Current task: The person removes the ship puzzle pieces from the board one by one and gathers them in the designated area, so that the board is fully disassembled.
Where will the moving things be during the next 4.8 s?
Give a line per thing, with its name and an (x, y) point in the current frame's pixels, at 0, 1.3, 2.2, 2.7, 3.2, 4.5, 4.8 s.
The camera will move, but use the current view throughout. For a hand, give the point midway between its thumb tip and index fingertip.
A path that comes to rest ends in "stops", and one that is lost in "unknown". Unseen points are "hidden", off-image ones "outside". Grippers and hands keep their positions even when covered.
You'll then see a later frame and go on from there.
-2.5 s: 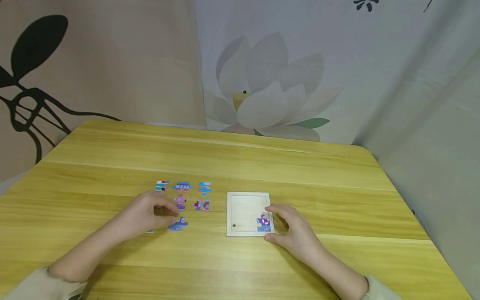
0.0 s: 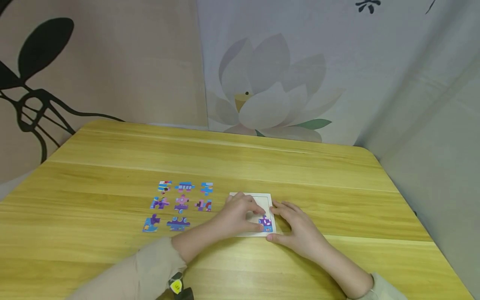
purple and blue corner puzzle piece: (265, 224) (266, 223) (267, 222) (259, 218) (245, 217) (206, 223) (204, 223)
left hand: (259, 222) (261, 221) (261, 218) (256, 213) (241, 211) (203, 216) (201, 217)

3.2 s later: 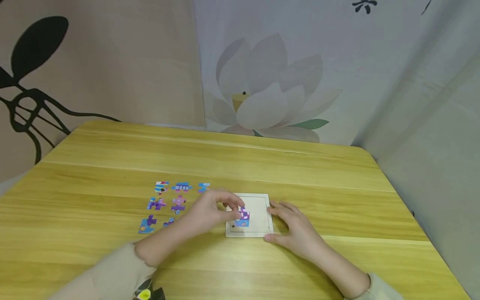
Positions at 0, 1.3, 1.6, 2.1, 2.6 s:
purple and blue corner puzzle piece: (242, 217) (203, 223) stops
left hand: (238, 211) (200, 217) (198, 218) stops

